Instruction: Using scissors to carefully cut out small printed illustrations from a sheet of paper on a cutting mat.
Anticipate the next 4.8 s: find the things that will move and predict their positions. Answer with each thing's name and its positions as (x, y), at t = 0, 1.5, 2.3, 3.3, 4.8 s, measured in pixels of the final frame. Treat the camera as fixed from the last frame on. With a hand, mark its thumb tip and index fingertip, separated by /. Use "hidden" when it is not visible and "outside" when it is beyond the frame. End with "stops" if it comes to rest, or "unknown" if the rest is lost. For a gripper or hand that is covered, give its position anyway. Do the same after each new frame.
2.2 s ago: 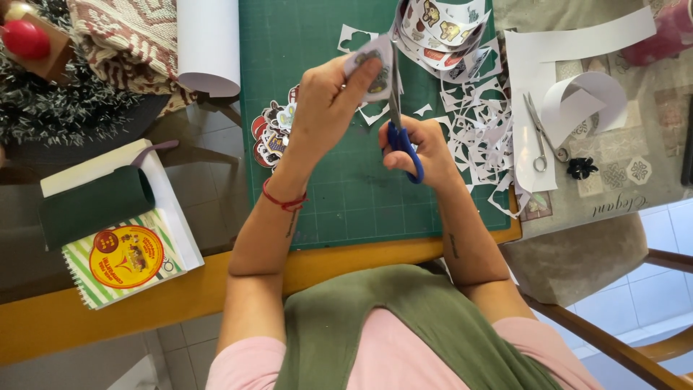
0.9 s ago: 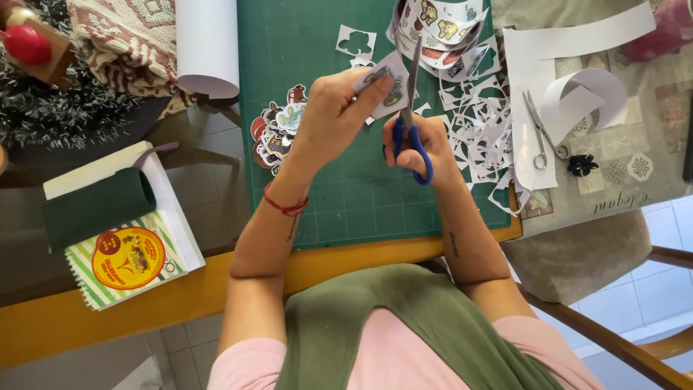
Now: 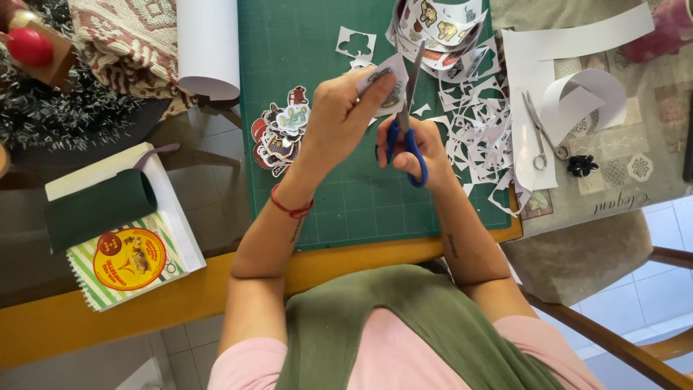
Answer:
paper piece with green tractor print: (386, 86) (386, 89) (371, 83) (403, 91) (376, 97)
left hand: (388, 80)/(366, 108) (375, 81)/(355, 108) (367, 70)/(343, 103) (393, 85)/(370, 115) (374, 86)/(349, 110)
right hand: (397, 160)/(380, 143) (396, 165)/(378, 134) (387, 172)/(381, 156) (408, 163)/(386, 144) (393, 167)/(381, 148)

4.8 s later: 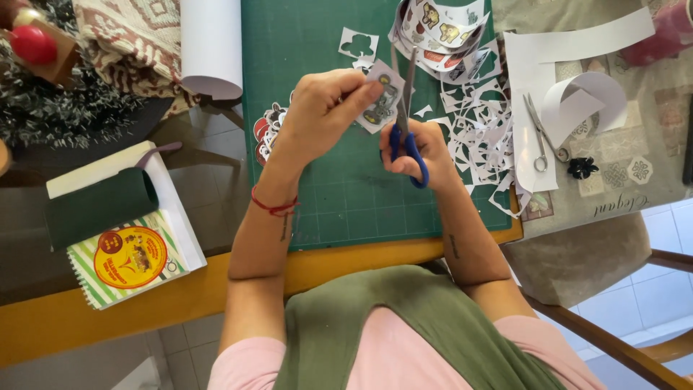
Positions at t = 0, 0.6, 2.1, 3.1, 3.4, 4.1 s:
paper piece with green tractor print: (380, 97) (375, 99) (395, 107) (369, 99) (373, 91) (390, 86)
left hand: (378, 86)/(352, 110) (378, 88)/(359, 111) (396, 91)/(385, 110) (379, 85)/(372, 95) (384, 94)/(376, 84) (389, 89)/(364, 114)
right hand: (396, 167)/(383, 148) (396, 166)/(387, 152) (405, 163)/(385, 144) (393, 170)/(387, 154) (392, 166)/(388, 150) (397, 163)/(378, 133)

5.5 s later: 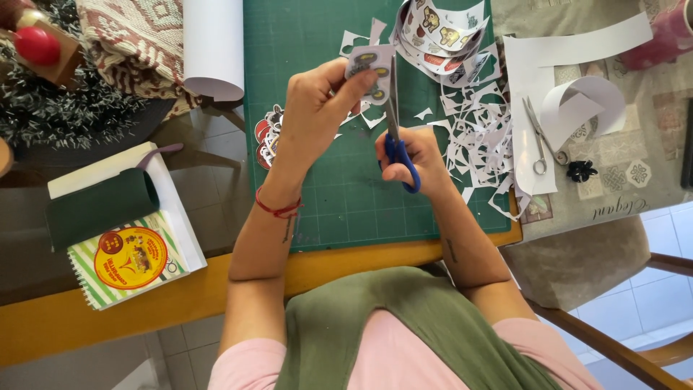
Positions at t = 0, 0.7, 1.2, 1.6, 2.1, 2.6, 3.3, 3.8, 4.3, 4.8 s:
blue-handled scissors: (393, 129) (393, 129) (388, 131) (388, 130) (400, 130) (417, 127) (418, 126) (413, 124) (406, 125) (394, 127)
paper piece with green tractor print: (370, 75) (383, 83) (383, 81) (384, 80) (402, 90) (415, 90) (419, 100) (403, 94) (390, 91) (369, 89)
left hand: (372, 75)/(364, 100) (381, 81)/(356, 107) (367, 68)/(354, 102) (368, 69)/(352, 102) (389, 88)/(366, 113) (411, 106)/(392, 135) (409, 102)/(395, 128) (394, 93)/(378, 114) (383, 87)/(375, 103) (364, 76)/(361, 88)
right hand: (386, 175)/(381, 159) (387, 175)/(377, 158) (385, 177)/(377, 161) (381, 177)/(378, 161) (397, 174)/(377, 151) (408, 175)/(389, 147) (411, 170)/(389, 143) (397, 171)/(387, 147) (395, 169)/(390, 152) (384, 172)/(383, 159)

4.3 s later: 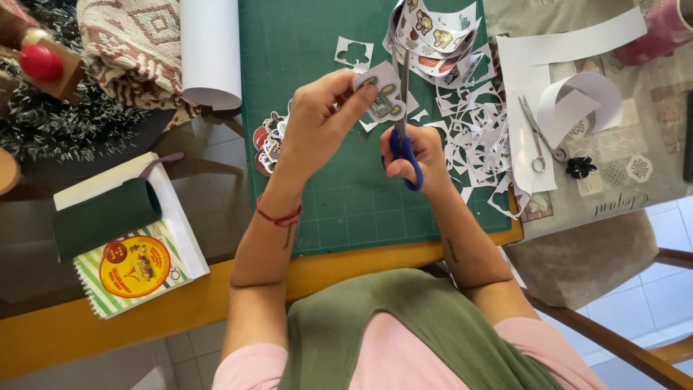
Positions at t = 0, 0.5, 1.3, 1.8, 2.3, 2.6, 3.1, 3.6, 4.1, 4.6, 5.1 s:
blue-handled scissors: (401, 127) (389, 129) (385, 129) (382, 131) (380, 134) (387, 134) (390, 133) (407, 134) (402, 130) (399, 128) (390, 129)
paper piece with green tractor print: (382, 94) (361, 93) (355, 80) (354, 80) (362, 89) (379, 103) (383, 101) (405, 115) (391, 108) (381, 102) (364, 91)
left hand: (374, 91)/(368, 106) (355, 80)/(354, 93) (355, 77)/(345, 103) (348, 72)/(333, 103) (357, 83)/(343, 108) (378, 96)/(354, 118) (379, 98)/(357, 119) (402, 113)/(388, 139) (388, 106)/(370, 125) (377, 96)/(368, 112) (358, 83)/(351, 102)
right hand: (391, 171)/(386, 154) (379, 175)/(380, 161) (377, 175)/(378, 162) (376, 178)/(378, 165) (373, 181)/(375, 165) (384, 179)/(369, 160) (385, 178)/(370, 156) (400, 174)/(379, 154) (392, 172)/(380, 153) (383, 172)/(379, 153) (381, 172)/(380, 160)

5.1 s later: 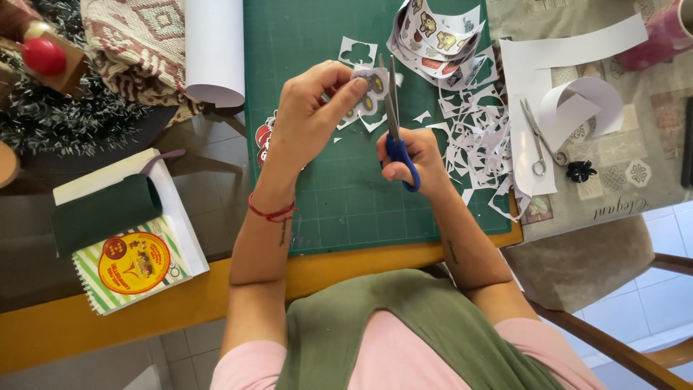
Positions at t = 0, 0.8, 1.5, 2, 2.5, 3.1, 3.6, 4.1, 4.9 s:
blue-handled scissors: (394, 129) (397, 130) (392, 130) (394, 131) (395, 130) (389, 119) (431, 86) (478, 89) (399, 120)
paper piece with green tractor print: (369, 90) (380, 100) (368, 95) (373, 110) (370, 104) (361, 88) (300, 112) (293, 117) hidden
paper piece with green tractor print: hidden hidden hidden hidden hidden hidden (423, 143) (423, 143) (363, 73)
left hand: (363, 82)/(356, 102) (376, 92)/(367, 107) (366, 86)/(361, 98) (374, 101)/(366, 111) (373, 94)/(366, 99) (365, 79)/(361, 80) (300, 97)/(298, 97) (412, 140)/(393, 114) (342, 65)/(340, 68)
right hand: (384, 172)/(382, 160) (390, 172)/(379, 155) (383, 172)/(383, 159) (388, 174)/(377, 156) (387, 173)/(383, 159) (374, 153)/(384, 148) (425, 97)/(408, 107) (493, 77)/(460, 84) (381, 155)/(377, 135)

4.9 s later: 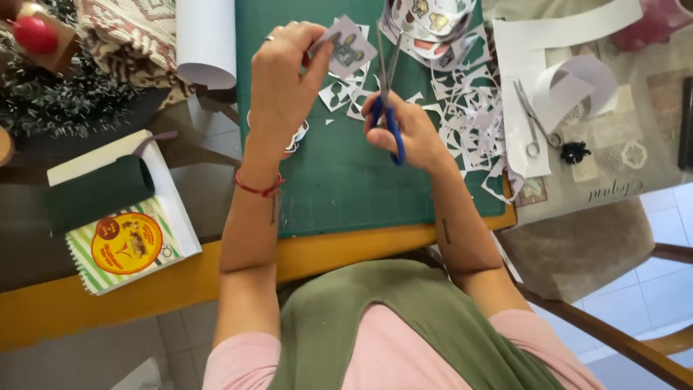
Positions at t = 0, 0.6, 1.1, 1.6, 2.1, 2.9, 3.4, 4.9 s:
blue-handled scissors: (386, 100) (383, 96) (389, 98) (384, 101) (377, 108) (363, 120) (361, 121) (393, 110)
paper piece with green tractor print: (345, 49) (356, 57) (361, 55) (351, 53) (340, 54) (327, 60) (333, 66) (381, 74)
left hand: (326, 43)/(325, 46) (340, 55)/(341, 59) (345, 55)/(348, 63) (337, 51)/(339, 62) (330, 45)/(332, 55) (326, 41)/(320, 57) (336, 47)/(336, 53) (365, 73)/(356, 88)
right hand: (367, 134)/(364, 116) (367, 128)/(367, 119) (375, 130)/(371, 122) (369, 135)/(371, 129) (365, 147)/(371, 139) (358, 163)/(368, 152) (357, 165)/(364, 154) (386, 148)/(370, 125)

